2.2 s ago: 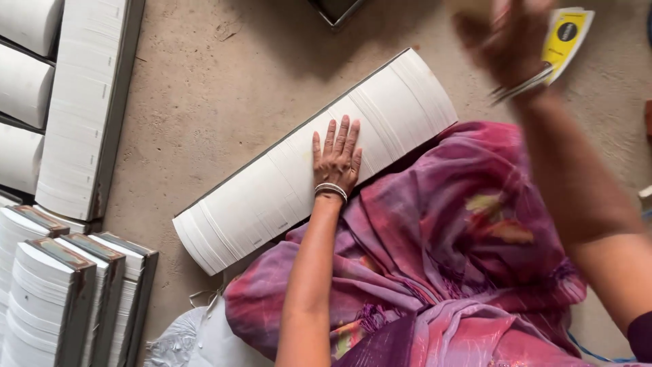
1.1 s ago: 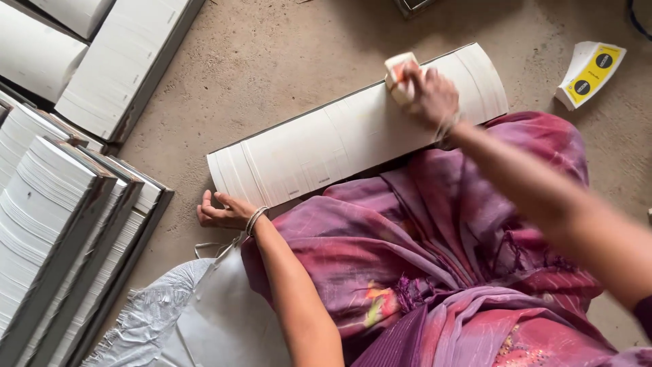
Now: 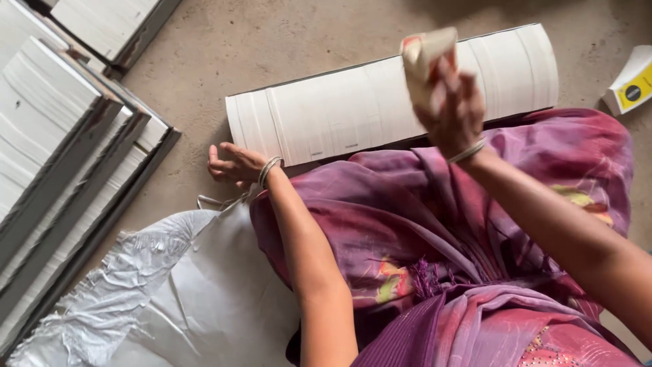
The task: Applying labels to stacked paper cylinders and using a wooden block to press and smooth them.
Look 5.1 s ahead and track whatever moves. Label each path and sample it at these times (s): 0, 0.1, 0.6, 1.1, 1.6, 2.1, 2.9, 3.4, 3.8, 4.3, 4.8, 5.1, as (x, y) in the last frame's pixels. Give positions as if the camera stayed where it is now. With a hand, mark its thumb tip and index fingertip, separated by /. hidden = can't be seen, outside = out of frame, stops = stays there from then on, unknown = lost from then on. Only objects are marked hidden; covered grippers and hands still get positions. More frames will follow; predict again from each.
cream and orange block bound with a red band: (428, 67) (388, 102) (336, 71) (286, 120) (264, 107) (238, 40) (376, 37) (476, 44) (481, 10) (430, 34) (519, 39) (536, 37)
left hand: (218, 144)/(214, 151) (218, 147)/(214, 152) (209, 162)/(206, 158) (206, 171)/(206, 162) (203, 174)/(202, 163) (212, 145)/(210, 145) (240, 131)/(239, 130) (251, 129)/(251, 129) (252, 125)/(254, 126) stops
right hand: (413, 104)/(425, 69) (398, 116)/(401, 81) (340, 120)/(329, 88) (305, 129)/(277, 117) (287, 129)/(256, 102) (256, 76)/(241, 35) (370, 61)/(380, 18) (473, 71)/(490, 31) (458, 62)/(475, 18) (417, 75)/(430, 45) (515, 60)/(529, 15) (546, 47)/(578, 6)

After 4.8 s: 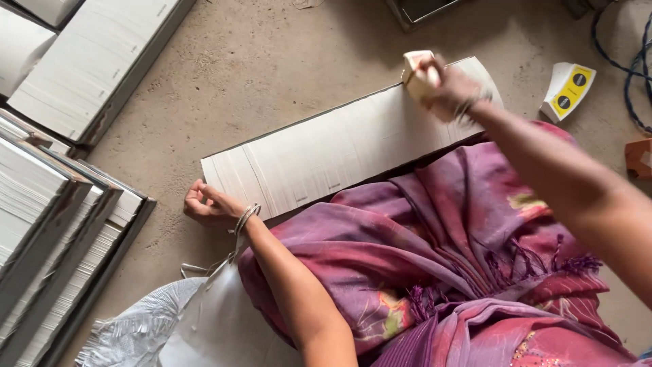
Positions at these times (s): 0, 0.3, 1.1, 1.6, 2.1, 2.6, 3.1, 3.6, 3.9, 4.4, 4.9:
cream and orange block bound with a red band: (422, 75) (435, 72) (533, 27) (489, 75) (450, 66) (403, 78) (312, 97) (199, 170) (190, 160) (284, 195) (509, 83)
left hand: (200, 186)/(202, 187) (200, 185)/(202, 187) (195, 183)/(197, 187) (192, 186)/(195, 189) (195, 184)/(199, 187) (195, 185)/(196, 188) (186, 207)/(187, 206) (165, 233)/(164, 223) (165, 239)/(164, 225) (175, 211)/(175, 204) (204, 180)/(191, 192)
right hand: (423, 92)/(424, 56) (444, 78)/(458, 45) (511, 47)/(552, 15) (497, 84)/(536, 56) (450, 94)/(462, 58) (405, 100)/(423, 68) (325, 129)/(322, 89) (228, 167)/(191, 157) (226, 192)/(193, 171) (309, 204)/(281, 191) (494, 84)/(519, 63)

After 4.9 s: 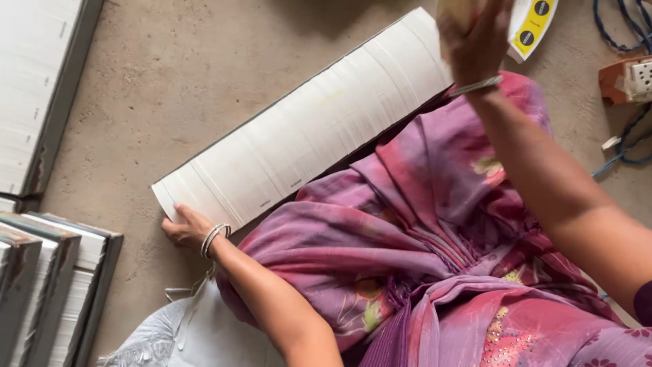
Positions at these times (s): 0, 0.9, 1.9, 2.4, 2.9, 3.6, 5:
long metal tray packed with white paper blanks: (311, 131) (321, 101) (329, 100) (325, 101) (317, 124) (317, 131) (306, 138)
cream and orange block bound with a red band: (458, 20) (449, 49) stops
left hand: (176, 206)/(170, 219) (130, 212)/(148, 228) (119, 257)/(110, 237) (119, 261)/(128, 243) (176, 200)/(151, 213) (266, 114)/(262, 118) (301, 143)/(290, 125)
right hand: (442, 26)/outside (440, 8)/(435, 27) (454, 22)/(430, 22) (469, 2)/(446, 0) unknown

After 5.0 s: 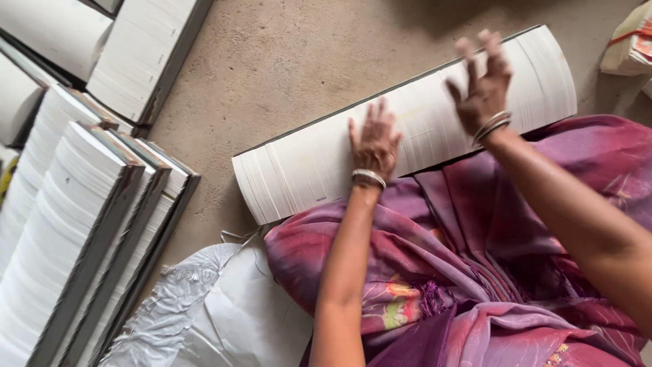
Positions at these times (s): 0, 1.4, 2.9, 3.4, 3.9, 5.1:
long metal tray packed with white paper blanks: (405, 127) (411, 121) (392, 121) (414, 118) (396, 119) (396, 119)
cream and orange block bound with a red band: (630, 43) (630, 43) (630, 43) (630, 43) outside outside
left hand: (399, 131)/(392, 110) (268, 134)/(269, 131) (357, 130)/(340, 106) (557, 94)/(588, 58) (546, 90)/(558, 69) (543, 85)/(557, 66)
right hand: (441, 87)/(454, 52) (465, 98)/(468, 68) (524, 103)/(563, 68) (621, 33)/outside outside outside

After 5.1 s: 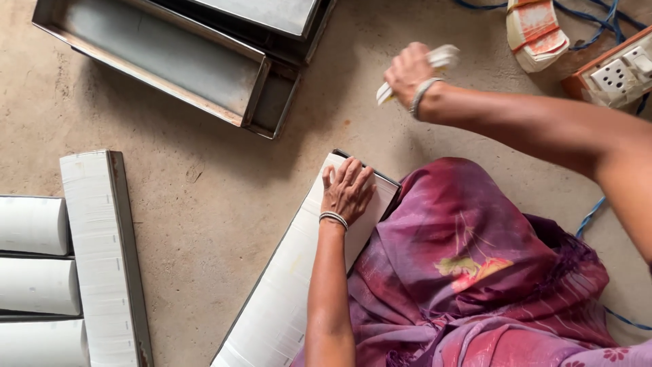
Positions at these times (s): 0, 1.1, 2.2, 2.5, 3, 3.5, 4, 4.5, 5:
stack of yellow printed paper cup blanks: (418, 73) (415, 76) (428, 52) stops
thin stack of yellow printed paper cup blanks: hidden hidden (433, 47) (409, 105) (397, 96) (398, 108) (393, 116) (389, 136) (361, 167)
right hand: (404, 86)/(404, 72) (411, 71)/(407, 68) (435, 74)/(456, 64) (402, 98)/(405, 94) (391, 101)/(394, 97) (392, 114)/(393, 108) (375, 122)/(383, 107) (354, 120)/(369, 124) (322, 156)/(336, 154)

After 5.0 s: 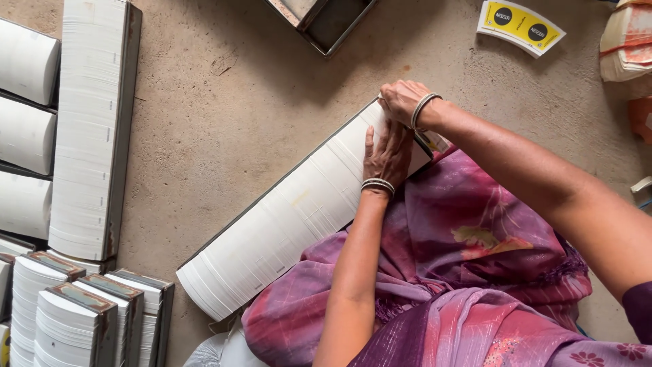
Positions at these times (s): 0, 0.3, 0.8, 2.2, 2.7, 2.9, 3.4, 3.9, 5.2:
cream and orange block bound with a red band: (628, 43) (628, 43) (628, 43) (628, 43) (649, 43) (645, 79) (391, 113) (403, 87) (519, 73)
left hand: (407, 147)/(412, 123) (405, 149)/(412, 123) (408, 148)/(405, 124) (421, 165)/(420, 131) (415, 172)/(418, 135) (408, 161)/(404, 120) (361, 212)/(333, 176) (349, 172)/(335, 160) (380, 120)/(372, 94)
right hand: (380, 95)/(392, 99) (377, 95)/(389, 99) (419, 136)/(424, 133) (425, 138)/(432, 138) (625, 42)/outside (640, 57)/outside (403, 122)/(389, 89) (405, 118)/(419, 80) (442, 141)/(466, 112)

